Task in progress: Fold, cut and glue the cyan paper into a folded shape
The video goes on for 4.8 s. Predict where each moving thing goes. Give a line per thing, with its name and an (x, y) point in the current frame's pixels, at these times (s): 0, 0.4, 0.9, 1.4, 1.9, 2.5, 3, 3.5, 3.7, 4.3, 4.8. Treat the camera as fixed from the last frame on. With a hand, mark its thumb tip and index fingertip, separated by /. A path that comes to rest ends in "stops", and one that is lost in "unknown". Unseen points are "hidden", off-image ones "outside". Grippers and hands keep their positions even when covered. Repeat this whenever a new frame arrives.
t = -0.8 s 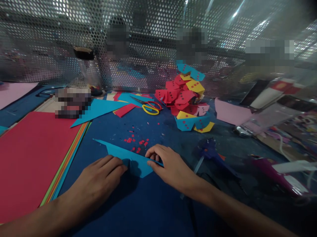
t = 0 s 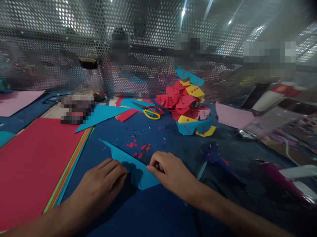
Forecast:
folded cyan paper: (135, 170) (132, 168) (128, 166) (127, 166) stops
left hand: (125, 173)/(127, 177) (121, 171)/(125, 175) (121, 169)/(124, 174) (120, 169)/(122, 175) (119, 170)/(121, 175) (118, 170)/(121, 176) (119, 170)/(120, 176) (121, 175)/(127, 174) (118, 176)/(127, 173) (117, 178)/(128, 175) (111, 183)/(125, 180)
right hand: (148, 166)/(154, 171) (140, 165)/(139, 166) (132, 165)/(131, 167) (130, 167)/(131, 167) (133, 166)/(131, 167) stops

